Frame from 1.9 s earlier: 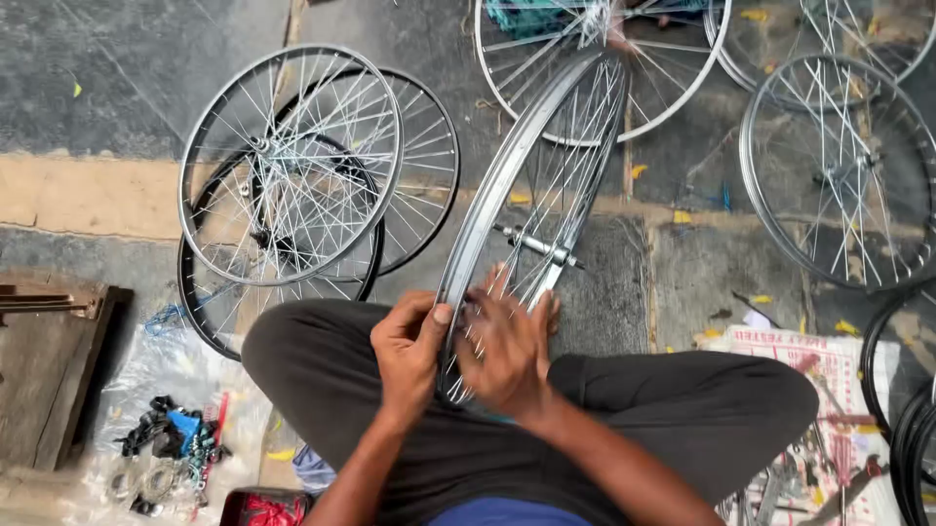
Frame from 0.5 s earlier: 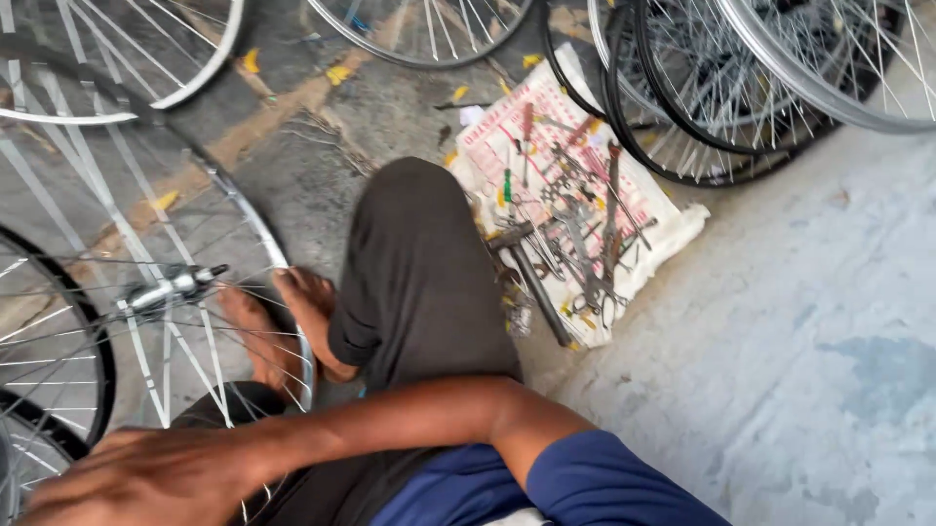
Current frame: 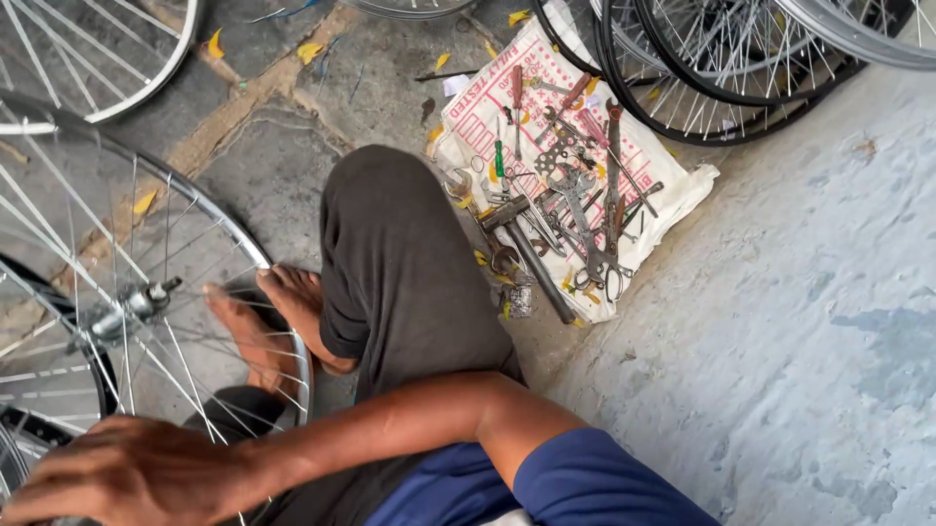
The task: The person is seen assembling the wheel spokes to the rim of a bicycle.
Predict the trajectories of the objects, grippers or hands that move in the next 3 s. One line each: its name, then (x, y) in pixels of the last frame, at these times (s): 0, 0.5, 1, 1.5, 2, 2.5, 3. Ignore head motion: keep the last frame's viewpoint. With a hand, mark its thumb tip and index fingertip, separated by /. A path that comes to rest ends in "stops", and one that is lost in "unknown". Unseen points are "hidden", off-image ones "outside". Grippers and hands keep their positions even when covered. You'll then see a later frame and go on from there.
silver spoked bicycle wheel with steel hub: (129, 310) (170, 317) (22, 437) (55, 444) (90, 427) (53, 458) (77, 421)
right hand: outside/(23, 509) outside (162, 494)/(130, 482) (197, 476)/(134, 464) outside outside outside

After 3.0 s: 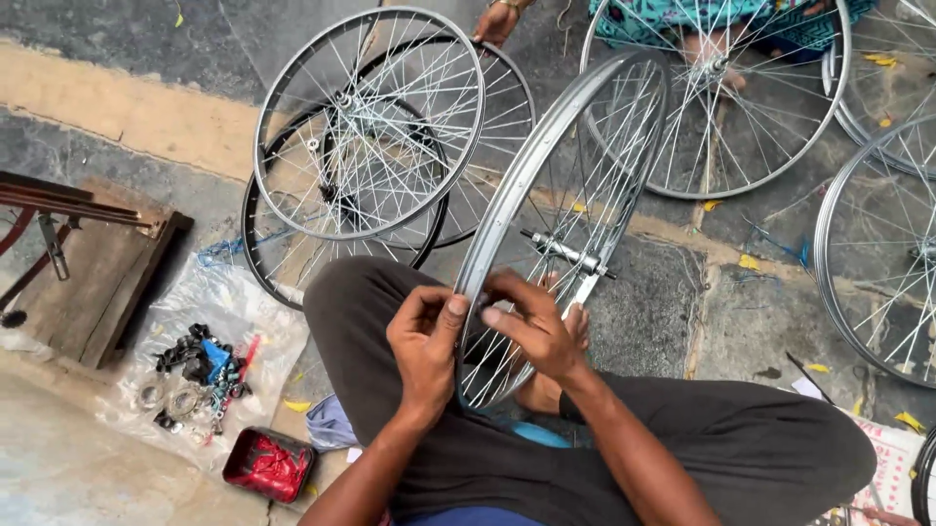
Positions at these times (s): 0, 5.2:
left hand: (460, 300)/(460, 303) (340, 127)/(337, 143)

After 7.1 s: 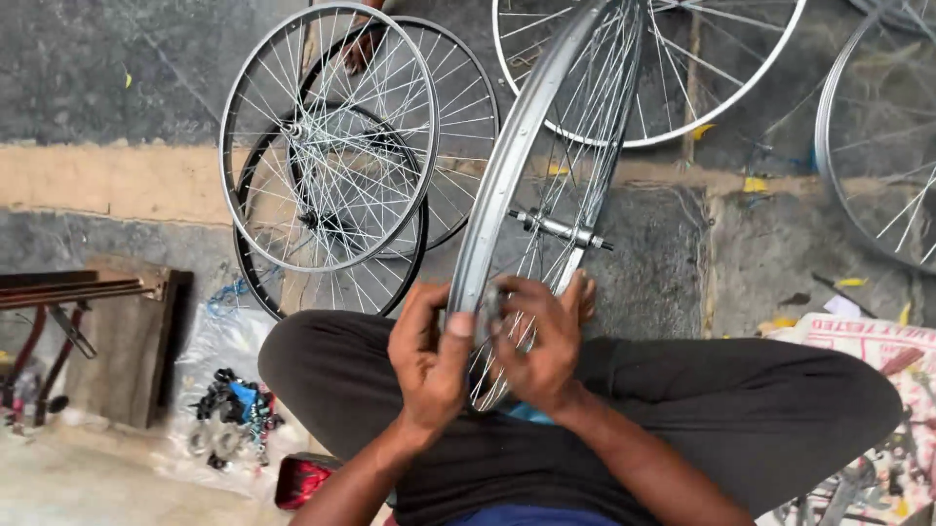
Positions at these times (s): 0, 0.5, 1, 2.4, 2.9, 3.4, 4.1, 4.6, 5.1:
silver spoked bicycle wheel with steel hub: (556, 219) (581, 213) (563, 217) (551, 234) (578, 226) (482, 192) (492, 213) (552, 274) (550, 273)
small metal spoke wrench: (491, 307) (481, 299) (467, 308) (484, 304) (500, 310) hidden hidden (496, 354) (500, 356)
left hand: (471, 313)/(465, 296) (447, 304)/(446, 319) (436, 304)/(440, 306) (457, 301)/(454, 295) (455, 304)/(456, 301) (521, 289)/(528, 278) unknown
right hand: (491, 326)/(508, 309) (494, 329)/(476, 279) (475, 321)/(467, 294) (496, 316)/(478, 273) (520, 310)/(519, 272) (698, 305)/(726, 276) (602, 311)/(616, 294) (497, 355)/(504, 321) (466, 350)/(476, 347)

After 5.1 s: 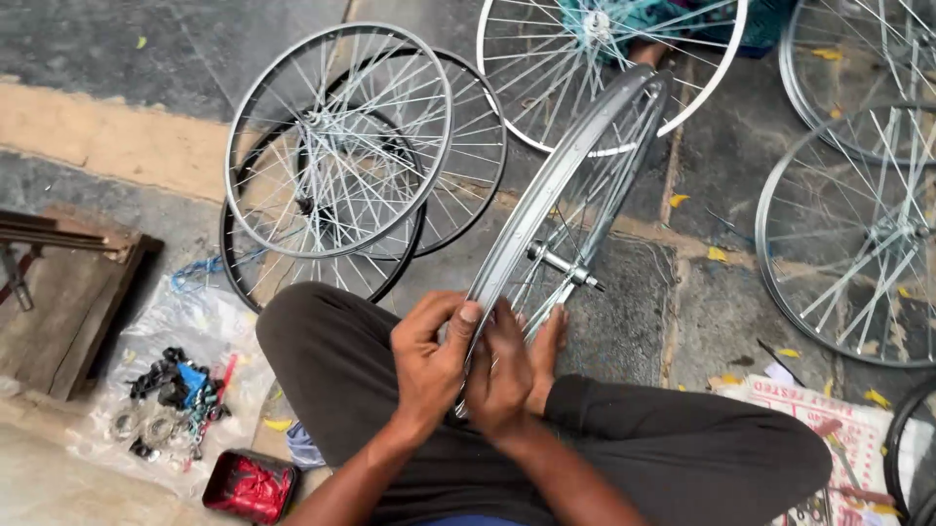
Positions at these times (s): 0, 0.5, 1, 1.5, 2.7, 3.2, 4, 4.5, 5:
silver spoked bicycle wheel with steel hub: (563, 256) (559, 246) (554, 255) (561, 252) (556, 249) (555, 248) (551, 238) (550, 237) (553, 250)
small metal spoke wrench: (502, 328) (505, 331) (508, 334) (490, 324) (469, 321) (466, 323) (471, 306) (476, 308) (489, 320)
left hand: (473, 306)/(470, 306) (473, 304)/(469, 296) (438, 304)/(463, 301) (469, 316)/(466, 314) (448, 311)/(443, 325) (447, 300)/(442, 311) (452, 295)/(449, 312) (454, 299)/(448, 309) (448, 307)/(458, 314)
right hand: (477, 314)/(488, 309) (481, 322)/(492, 301) (488, 316)/(497, 309) (481, 334)/(479, 296) (463, 346)/(461, 306) (468, 318)/(482, 289) (476, 318)/(481, 292) (469, 311)/(475, 277) (492, 323)/(496, 293)

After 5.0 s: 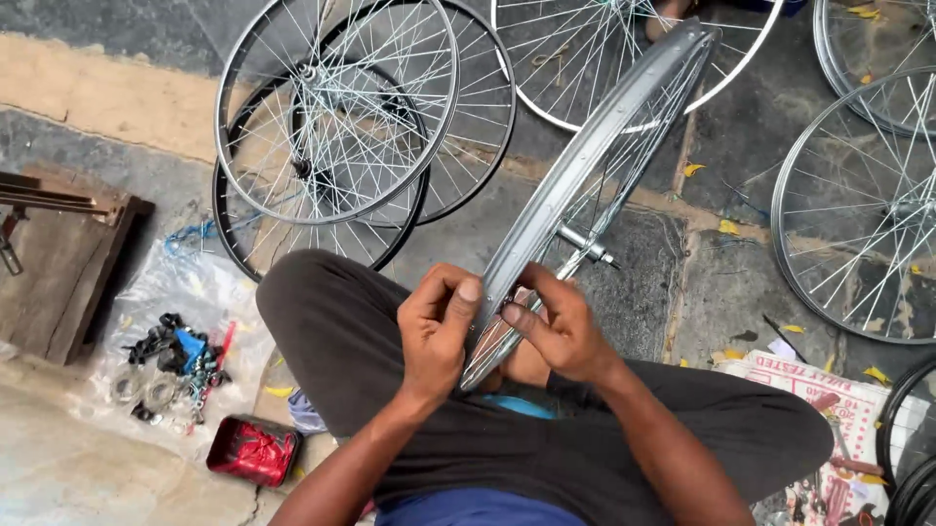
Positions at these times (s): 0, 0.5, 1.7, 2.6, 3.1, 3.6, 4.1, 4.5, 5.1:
small metal spoke wrench: (510, 298) (509, 303) (474, 273) hidden hidden hidden (509, 300) (504, 293) (526, 298)
left hand: (470, 285)/(479, 292) (480, 289)/(485, 295) (445, 265)/(444, 269) (470, 273)/(471, 271) (503, 307)/(486, 260) (508, 306)/(489, 268) (496, 315)/(475, 285) (495, 318)/(479, 299) (513, 304)/(499, 263)
right hand: (514, 302)/(519, 270) (500, 317)/(516, 284) (482, 294)/(468, 257) (479, 293)/(498, 275) (488, 297)/(503, 281) (481, 299)/(507, 278) (516, 295)/(521, 258) (497, 313)/(479, 262) (505, 299)/(522, 287)

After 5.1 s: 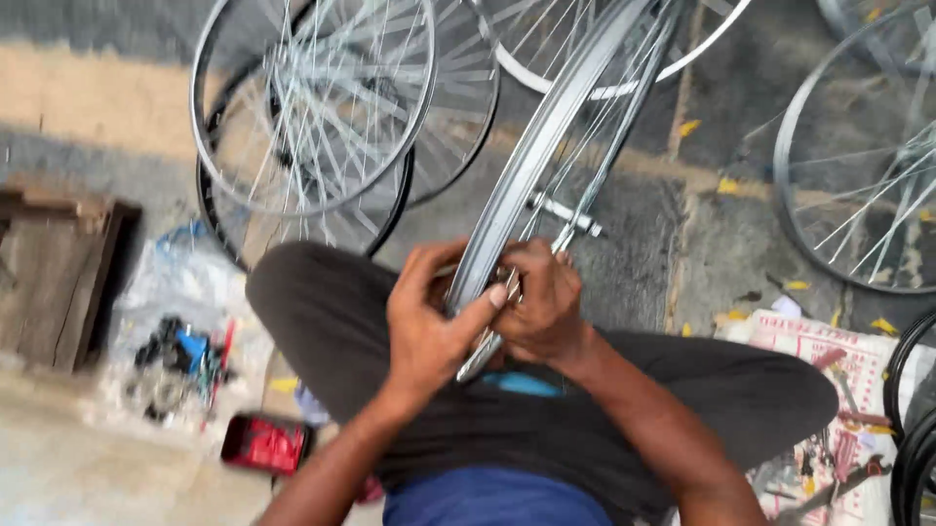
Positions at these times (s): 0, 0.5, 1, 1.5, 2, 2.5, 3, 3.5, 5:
small metal spoke wrench: (510, 286) (520, 294) (532, 293) (522, 294) (512, 295) (515, 289) (519, 282) (523, 275) (500, 299)
left hand: (497, 294)/(480, 252) (508, 319)/(507, 275) (516, 317)/(503, 270) (501, 297)/(480, 259) (497, 312)/(462, 266) (501, 302)/(475, 263) (511, 304)/(483, 264) (508, 304)/(476, 267) (493, 327)/(475, 313)
right hand: (490, 289)/(505, 275) (496, 303)/(518, 284) (496, 293)/(530, 272) (515, 279)/(530, 248) (478, 294)/(494, 270) (473, 297)/(493, 268) (483, 296)/(507, 272) (480, 295)/(506, 276) (500, 316)/(464, 280)

